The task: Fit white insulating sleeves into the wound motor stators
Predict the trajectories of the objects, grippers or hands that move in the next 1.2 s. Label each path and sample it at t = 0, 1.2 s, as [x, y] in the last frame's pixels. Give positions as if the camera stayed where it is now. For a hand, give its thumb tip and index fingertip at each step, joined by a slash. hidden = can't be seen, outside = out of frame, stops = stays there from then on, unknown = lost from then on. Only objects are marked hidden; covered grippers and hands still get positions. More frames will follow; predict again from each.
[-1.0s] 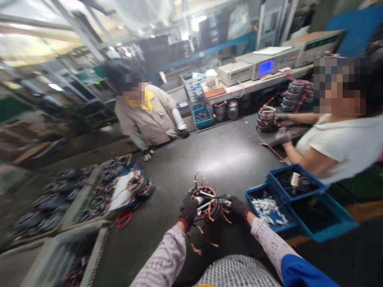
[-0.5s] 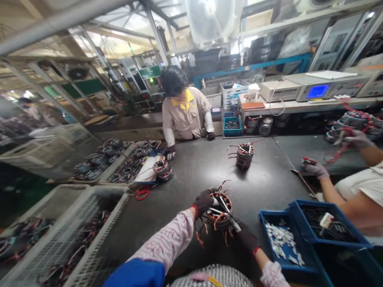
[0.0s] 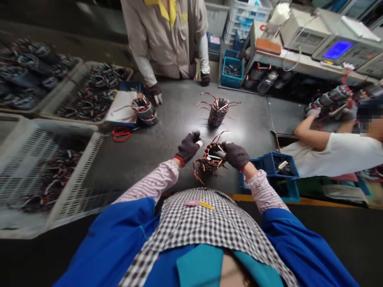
left hand: [202, 142]/[202, 136] [204, 152]/[210, 150]
right hand: [219, 150]/[222, 146] [225, 132]/[224, 141]

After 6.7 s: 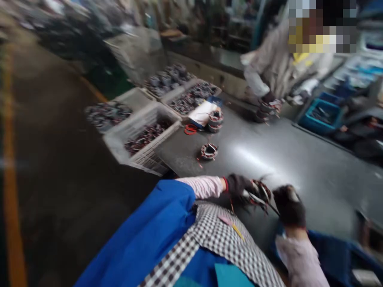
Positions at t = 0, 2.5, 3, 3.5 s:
left hand: [249, 199]/[256, 201] [256, 208]/[257, 198] [257, 209]/[255, 199] [253, 214]/[252, 206]

